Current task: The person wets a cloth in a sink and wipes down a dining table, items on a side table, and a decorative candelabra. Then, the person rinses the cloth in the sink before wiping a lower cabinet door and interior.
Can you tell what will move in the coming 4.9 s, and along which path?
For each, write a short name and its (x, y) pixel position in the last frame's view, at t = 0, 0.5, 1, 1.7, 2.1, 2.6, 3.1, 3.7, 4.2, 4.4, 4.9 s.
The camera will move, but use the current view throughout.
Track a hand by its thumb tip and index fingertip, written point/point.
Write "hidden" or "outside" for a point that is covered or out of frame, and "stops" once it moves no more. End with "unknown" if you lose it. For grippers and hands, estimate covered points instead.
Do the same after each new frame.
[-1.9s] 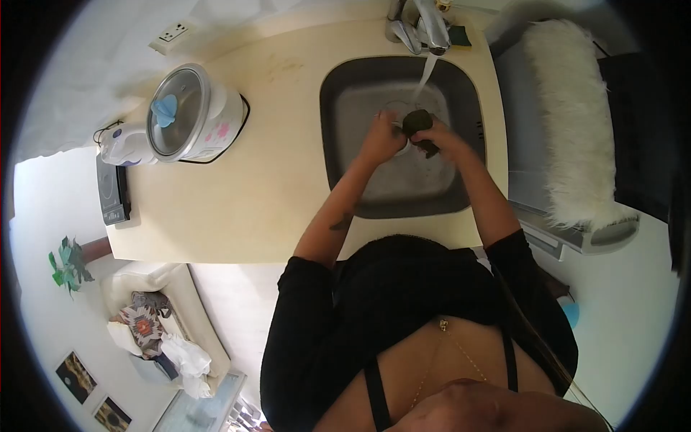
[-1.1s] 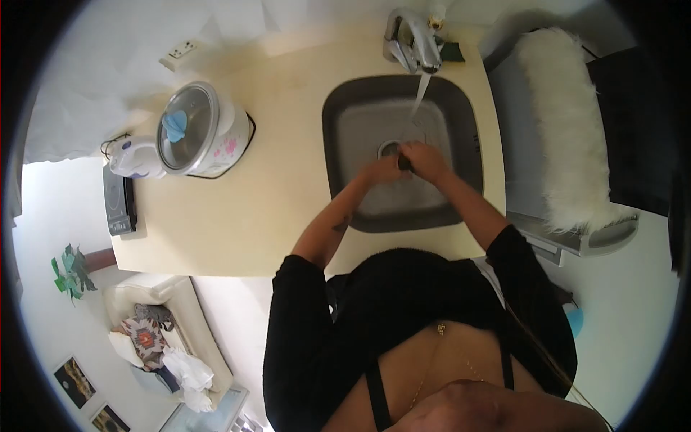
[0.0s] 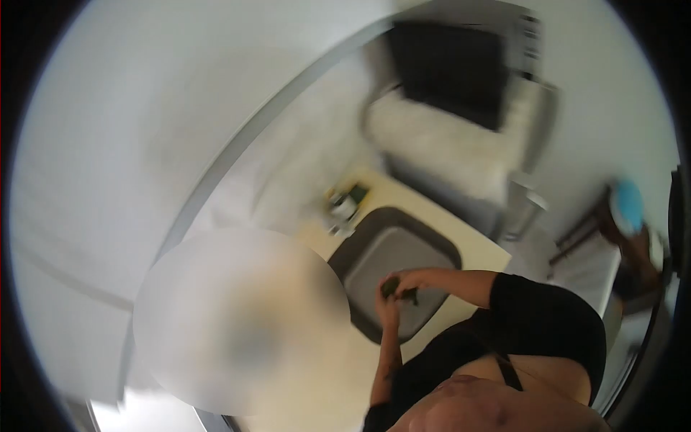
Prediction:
green cleaning cloth: (395, 288) hidden hidden hidden (403, 314) (389, 296) (523, 339) hidden hidden hidden hidden
black chair with grey cushion and white towel: hidden (592, 323) (592, 323) (592, 323) (592, 323) (592, 323) (592, 323) (592, 323) (593, 318) (593, 315) (606, 319)
left hand: (392, 295)/(385, 279) (407, 294)/(401, 283) (413, 313)/(406, 297) (405, 331)/(398, 333) (380, 319)/(374, 306) (373, 300)/(369, 298) (397, 304)/(389, 285) (508, 392)/(499, 391) (606, 284)/(597, 280) (612, 288)/(602, 283) (646, 326)/(652, 316)
right hand: (396, 297)/(387, 293) (393, 308)/(396, 306) (383, 331)/(386, 327) (385, 334)/(389, 326) (396, 321)/(401, 313) (390, 295)/(394, 284) (529, 339)/(527, 323) unknown

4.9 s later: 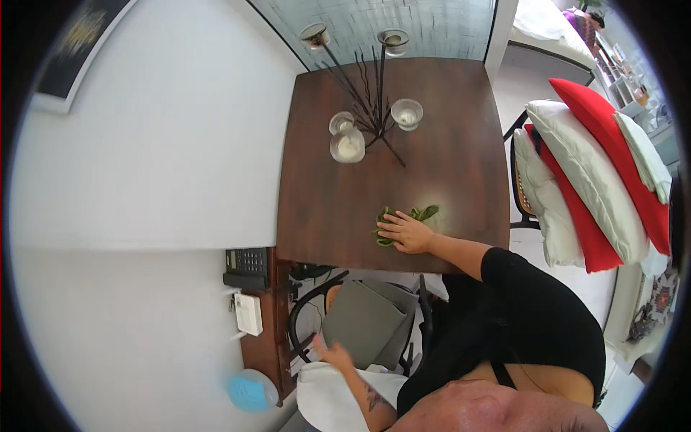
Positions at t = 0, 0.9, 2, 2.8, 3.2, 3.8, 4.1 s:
green cleaning cloth: (397, 226) (421, 198) (386, 182) (313, 187) (338, 84) (346, 77) (470, 71)
black branched candelabra with glass cups: (375, 119) (368, 133) (289, 192) (279, 220) (286, 203) (307, 179) (307, 163)
left hand: (335, 341)/(317, 335) (390, 131)/(377, 125) (321, 190)/(315, 191) (310, 211)/(304, 213) (312, 198)/(305, 202) (325, 179)/(318, 183) (337, 164)/(328, 162)
right hand: (398, 242)/(381, 231) (428, 214)/(412, 202) (391, 194)/(376, 184) (314, 198)/(305, 191) (331, 91)/(330, 82) (334, 86)/(331, 76) (458, 69)/(465, 60)

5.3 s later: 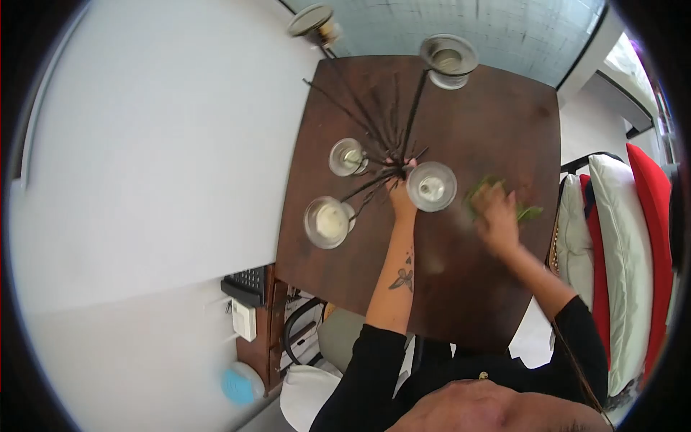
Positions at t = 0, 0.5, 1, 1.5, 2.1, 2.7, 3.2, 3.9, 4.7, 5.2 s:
green cleaning cloth: (494, 202) (338, 201) (348, 309) (499, 281) (497, 291) (450, 373) (459, 347) (452, 340) (237, 412) (221, 377)
black branched candelabra with glass cups: (393, 159) (380, 164) stops
black chair with grey cushion and white towel: (329, 362) (329, 362) (351, 368) (349, 369) (362, 377) (361, 370) (381, 357) (376, 346) (357, 332) (357, 332)
left hand: (413, 168)/(403, 160) (333, 331)/(317, 323) outside (311, 431)/(311, 431) outside outside/(327, 431) (358, 423)/(349, 420) (345, 408)/(338, 408) (263, 420)/(253, 414) (243, 407)/(229, 400)
right hand: (482, 222)/(478, 198) (328, 215)/(319, 198) (360, 323)/(339, 315) (494, 290)/(492, 270) (491, 300)/(486, 282) (430, 363)/(438, 359) (452, 345)/(456, 337) (449, 350)/(449, 338) (244, 414)/(234, 411) (225, 381)/(222, 376)

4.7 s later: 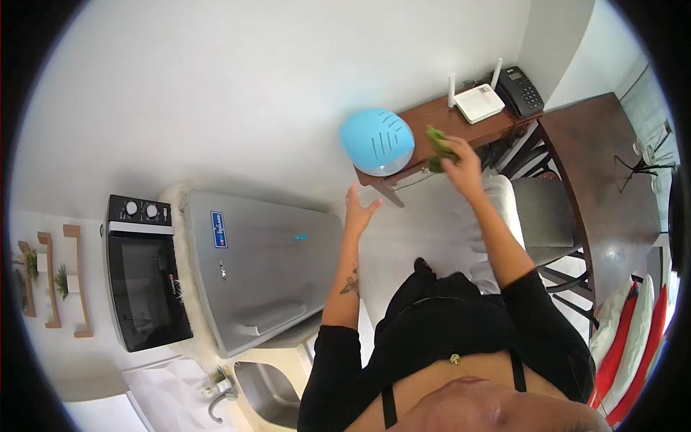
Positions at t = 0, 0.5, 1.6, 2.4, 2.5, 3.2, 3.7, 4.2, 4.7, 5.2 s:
green cleaning cloth: (439, 148) (392, 108) (400, 116) (427, 128) (464, 124) (499, 93) (492, 96) (483, 86) (510, 80) (534, 108)
white router with antennas: (478, 103) (478, 103) (478, 103) (478, 103) (478, 103) (484, 101) (464, 106) (449, 111) (453, 105) (453, 105)
left hand: (381, 199)/(355, 184) (373, 161)/(341, 139) (366, 152)/(337, 130) (358, 149)/(339, 124) (348, 138)/(332, 118) (465, 111)/(459, 98) (440, 101)/(442, 97) (426, 110)/(426, 105) (408, 94)/(410, 86) (505, 94)/(507, 89)
right hand: (446, 160)/(442, 142) (395, 115)/(392, 108) (402, 120)/(404, 119) (437, 134)/(433, 123) (464, 136)/(465, 126) (497, 99)/(494, 91) (493, 103)/(493, 94) (477, 91)/(478, 80) (513, 89)/(514, 82) (533, 117)/(536, 111)

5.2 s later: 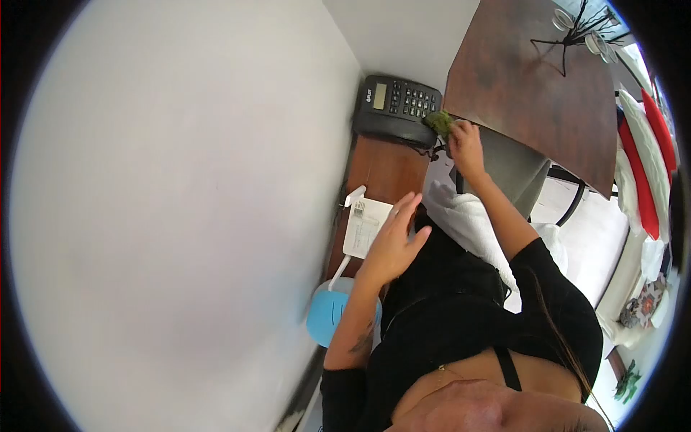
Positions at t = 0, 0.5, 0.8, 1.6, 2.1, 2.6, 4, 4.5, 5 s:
green cleaning cloth: (439, 123) (387, 82) (415, 88) (487, 136) (414, 197) (426, 197) (453, 273) (533, 347) (567, 366)
left hand: (426, 229)/(416, 197) (392, 131)/(377, 135) (386, 124)/(376, 127) (396, 149)/(383, 146) (399, 150)/(390, 144) (389, 120)/(387, 124) (397, 129)/(390, 130) (525, 326)/(531, 302) (572, 362)/(572, 355)
right hand: (447, 138)/(445, 125) (381, 87)/(371, 81) (434, 102)/(425, 91) (498, 141)/(495, 131) (413, 219)/(403, 209) (400, 217)/(393, 200) (464, 273)/(459, 256) (537, 349)/(537, 343) (576, 365)/(575, 359)

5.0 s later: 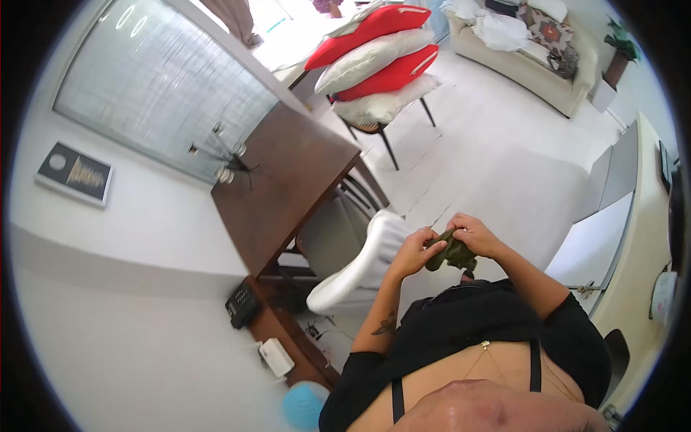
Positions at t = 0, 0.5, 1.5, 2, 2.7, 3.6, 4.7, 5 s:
green cleaning cloth: (451, 252) (401, 145) (308, 116) (269, 123) (229, 152) (225, 136) (213, 143) (208, 138)
left hand: (442, 245)/(438, 242) (367, 127)/(371, 130) (295, 140)/(296, 142) (262, 152)/(259, 157) (234, 160)/(234, 156) (242, 162)/(244, 161) (237, 167)/(234, 170) (239, 164)/(236, 167)
right hand: (456, 234)/(451, 233) (428, 151)/(426, 148) (304, 113)/(299, 118) (265, 120)/(261, 123) (234, 149)/(229, 150) (221, 137)/(221, 135) (212, 143)/(213, 144) (205, 138)/(206, 137)

